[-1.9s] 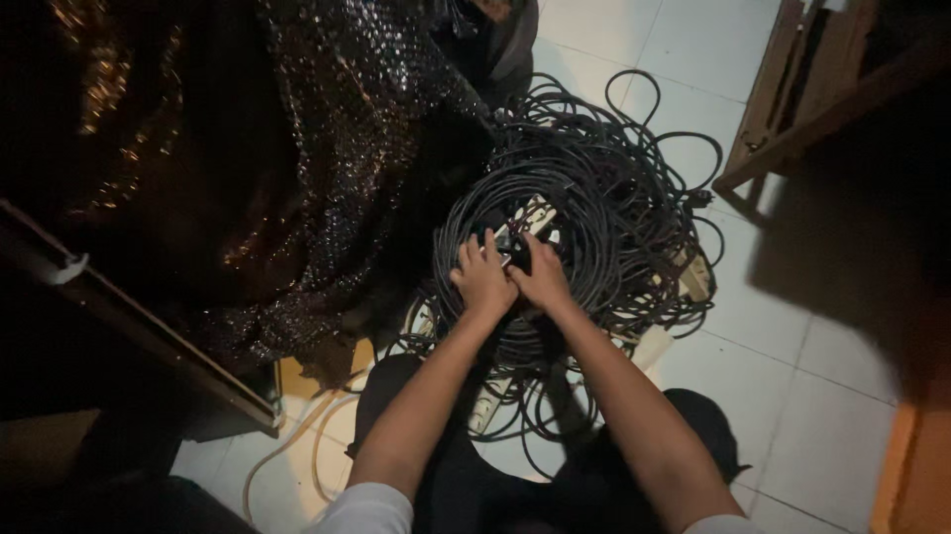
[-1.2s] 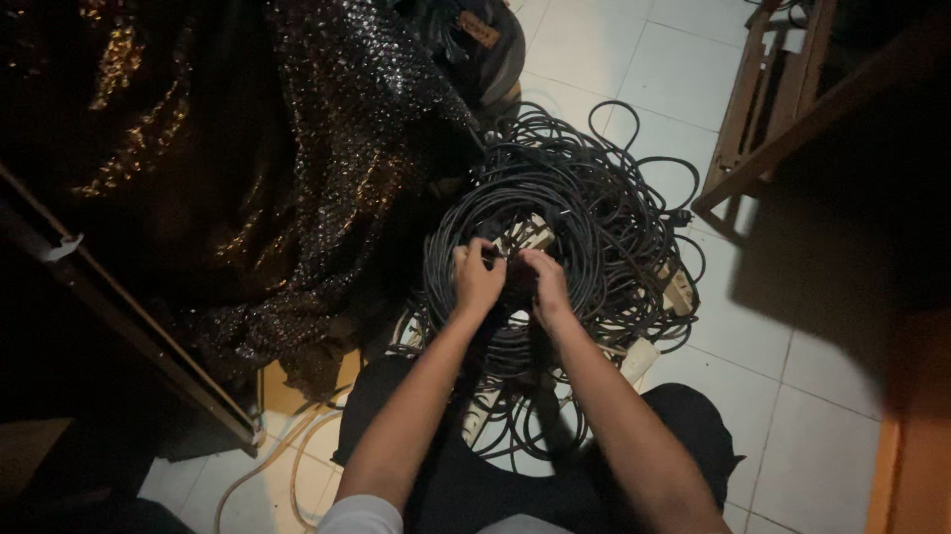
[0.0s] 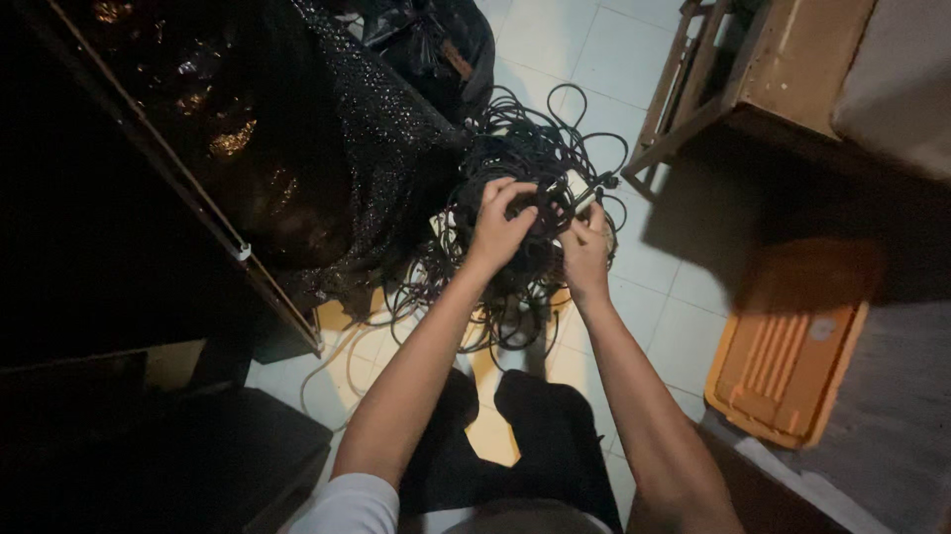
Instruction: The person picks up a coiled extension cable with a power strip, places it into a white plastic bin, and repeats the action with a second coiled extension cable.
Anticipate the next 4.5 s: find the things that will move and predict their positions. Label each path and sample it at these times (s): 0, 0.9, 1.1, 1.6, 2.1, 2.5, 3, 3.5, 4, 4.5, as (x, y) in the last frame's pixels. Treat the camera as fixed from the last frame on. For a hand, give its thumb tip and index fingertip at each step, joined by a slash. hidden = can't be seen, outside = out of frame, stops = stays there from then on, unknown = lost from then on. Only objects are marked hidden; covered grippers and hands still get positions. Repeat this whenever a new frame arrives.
coiled black extension cable with white power strip and blue tie: (523, 230) (500, 238) (489, 239) (452, 254) (442, 190) (516, 104) (751, 36) hidden (709, 140) (586, 248)
left hand: (533, 209)/(532, 187) (442, 241)/(488, 233) (432, 211)/(505, 209) (417, 206)/(480, 204) (399, 141)/(477, 134) outside/(587, 25) (451, 17)/(485, 41) (465, 143)/(430, 101) (504, 331)/(492, 317) (543, 315)/(539, 303)
right hand: (558, 223)/(553, 213) (570, 236)/(563, 204) (575, 254)/(549, 231) (679, 178)/(644, 202) (497, 263)/(508, 205) (567, 178)/(577, 63) unknown

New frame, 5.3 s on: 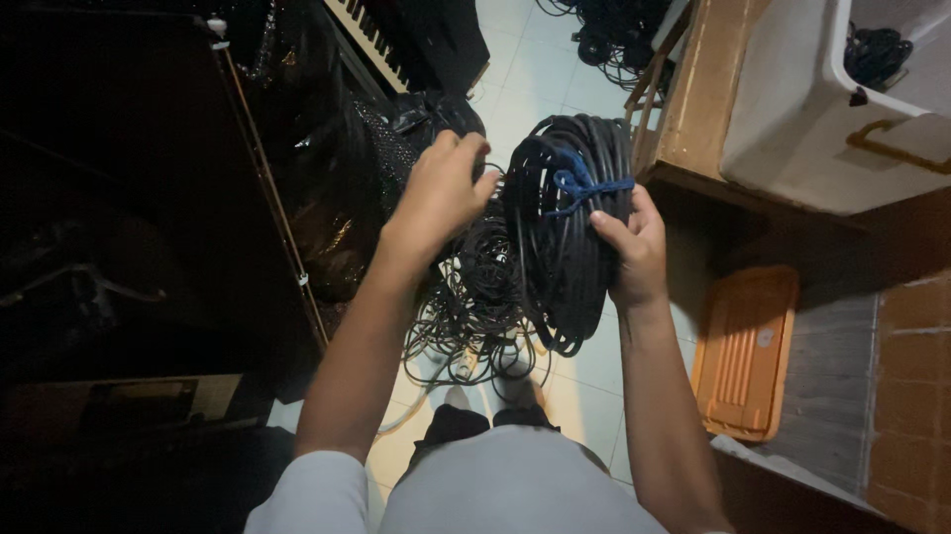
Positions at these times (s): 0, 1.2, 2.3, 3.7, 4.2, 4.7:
coiled black extension cable with white power strip and blue tie: (568, 230) (524, 245) (596, 284) (799, 170) (880, 81) (745, 105)
left hand: (498, 173)/(485, 145) (579, 222)/(584, 230) (580, 245)/(591, 245) (743, 80)/(765, 2) outside (659, 62)/(640, 37)
right hand: (596, 217)/(602, 185) (602, 231)/(582, 221) (684, 322)/(637, 287) (938, 295)/(921, 263) outside (854, 131)/(900, 105)

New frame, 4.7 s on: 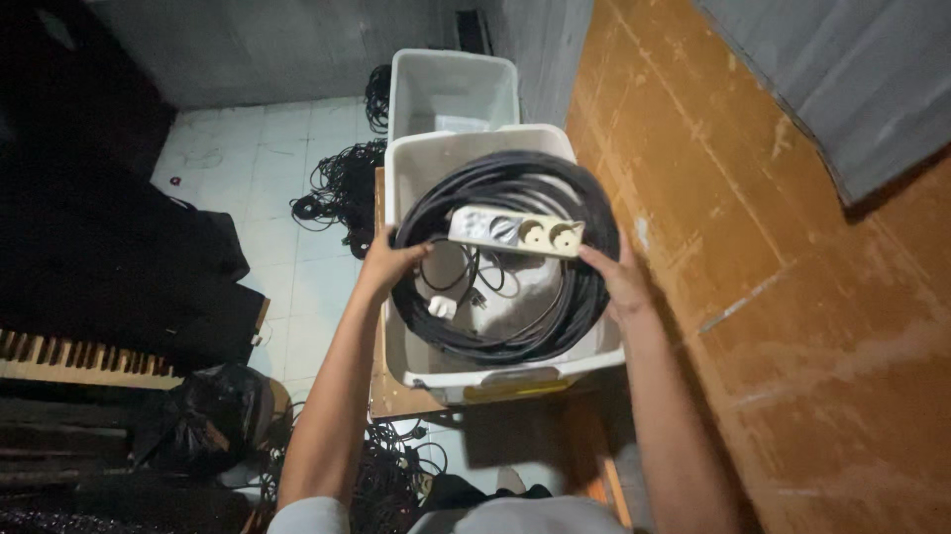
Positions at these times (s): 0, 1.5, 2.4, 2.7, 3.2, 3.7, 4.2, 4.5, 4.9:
coiled black extension cable with white power strip and blue tie: (505, 260) (515, 326) (515, 328) (519, 326) (512, 311) (466, 278) stops
left hand: (431, 248)/(411, 231) (458, 335)/(444, 333) (469, 359)/(455, 331) (484, 357)/(466, 333) (511, 344)/(498, 332) (507, 304)/(498, 282) (351, 356)/(337, 333) (251, 483)/(231, 463) outside
right hand: (584, 253)/(604, 219) (553, 322)/(579, 304) (548, 354)/(557, 351) (534, 363)/(543, 349) (522, 335)/(529, 326) (497, 282)/(496, 270) (345, 328)/(339, 325) (256, 447)/(249, 446) outside

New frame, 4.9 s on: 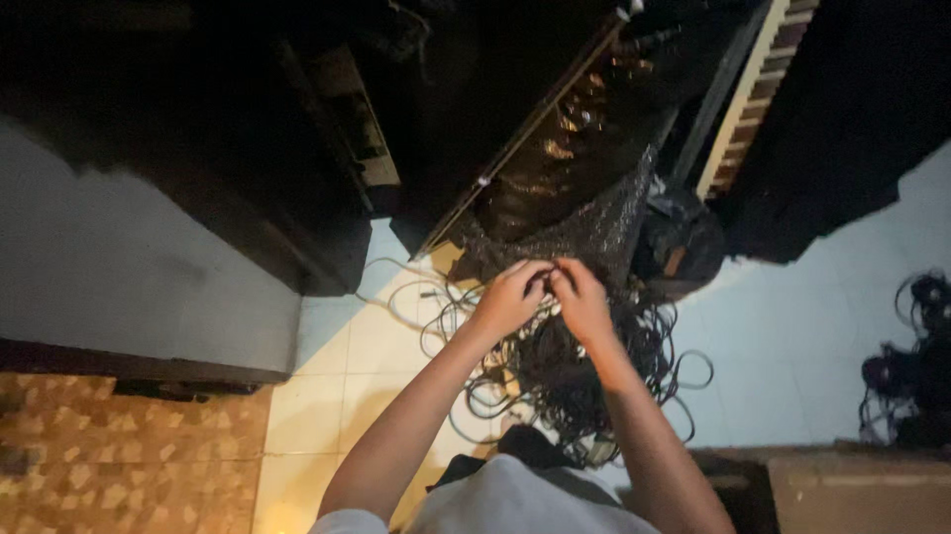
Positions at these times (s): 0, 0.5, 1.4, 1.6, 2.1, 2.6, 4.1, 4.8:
short black power cable with plug: hidden hidden hidden hidden hidden hidden (609, 362) (649, 327)
left hand: (542, 280)/(548, 264) (603, 283)/(613, 272) (631, 378)/(661, 371) (609, 388)/(631, 382) (562, 394)/(578, 383) (580, 355)/(599, 329) (635, 353)/(632, 368) (730, 190)/(755, 197)
right hand: (556, 274)/(558, 262) (610, 281)/(615, 271) (645, 373)/(671, 372) (622, 379)/(649, 378) (579, 383)/(601, 384) (572, 364)/(602, 355) (601, 364)/(630, 361) (570, 451)/(561, 443)

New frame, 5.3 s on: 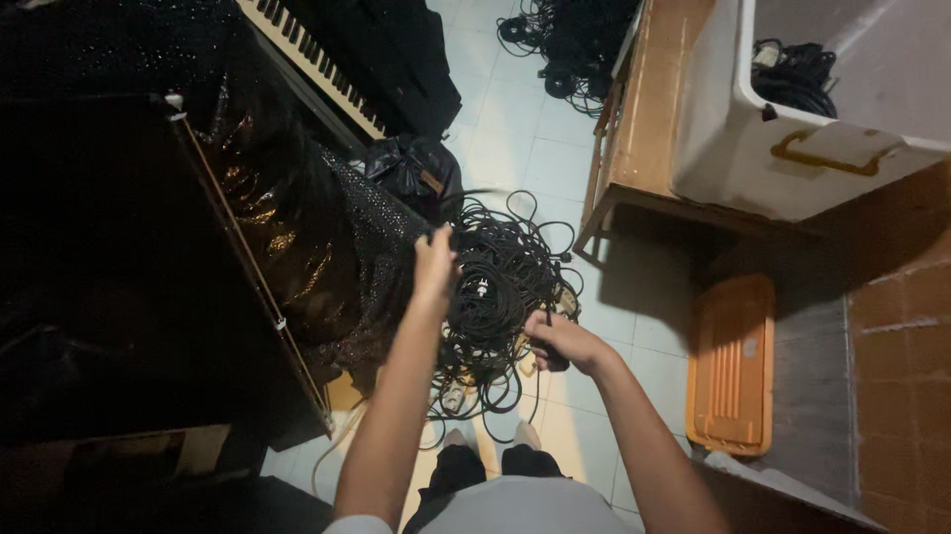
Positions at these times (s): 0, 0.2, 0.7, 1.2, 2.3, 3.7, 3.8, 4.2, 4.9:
short black power cable with plug: (528, 319) (533, 321) (583, 288) (532, 312) (587, 298) (593, 274) (597, 273) (606, 267) (566, 336)
left hand: (446, 232)/(437, 235) (483, 253)/(464, 218) (547, 336)/(544, 342) (523, 305)/(514, 291) (555, 353)/(548, 366) (539, 289)/(540, 283) (537, 286)/(535, 278) (545, 269)/(538, 266) (572, 262)/(549, 274)
right hand: (527, 327)/(534, 335) (520, 327)/(525, 328) (607, 222)/(611, 204) (531, 287)/(509, 310) (602, 246)/(578, 242) (598, 248)/(633, 206) (603, 247)/(649, 204) (613, 237)/(665, 198) (557, 296)/(537, 309)

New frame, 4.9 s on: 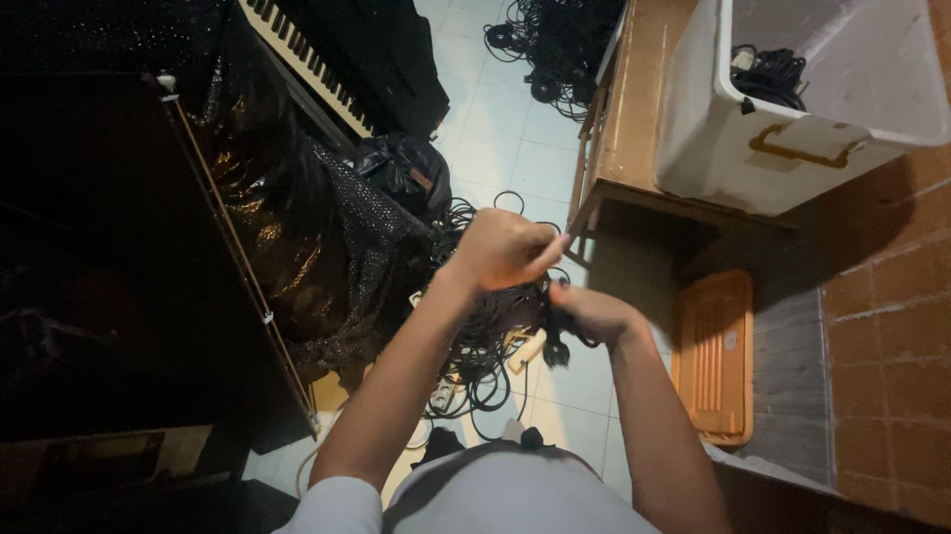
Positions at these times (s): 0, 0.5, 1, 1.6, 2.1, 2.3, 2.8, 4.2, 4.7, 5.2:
short black power cable with plug: (556, 319) (599, 316) (622, 267) (542, 367) (579, 282) (591, 273) (571, 280) (551, 293) (541, 295) (595, 305)
left hand: (562, 242)/(539, 254) (553, 257)/(566, 286) (550, 282)/(532, 306) (533, 243)/(534, 275) (538, 282)/(538, 302) (550, 316)/(557, 298) (566, 317)/(575, 282) (544, 306)/(524, 265) (517, 285)/(488, 265) (583, 300)/(562, 269)
right hand: (547, 282)/(527, 296) (648, 292)/(548, 292) (606, 245)/(603, 236) (544, 327)/(507, 384) (629, 253)/(560, 249) (627, 244)/(581, 233) (596, 251)/(558, 257) (552, 274)/(525, 282) (562, 288)/(569, 272) (600, 302)/(602, 285)

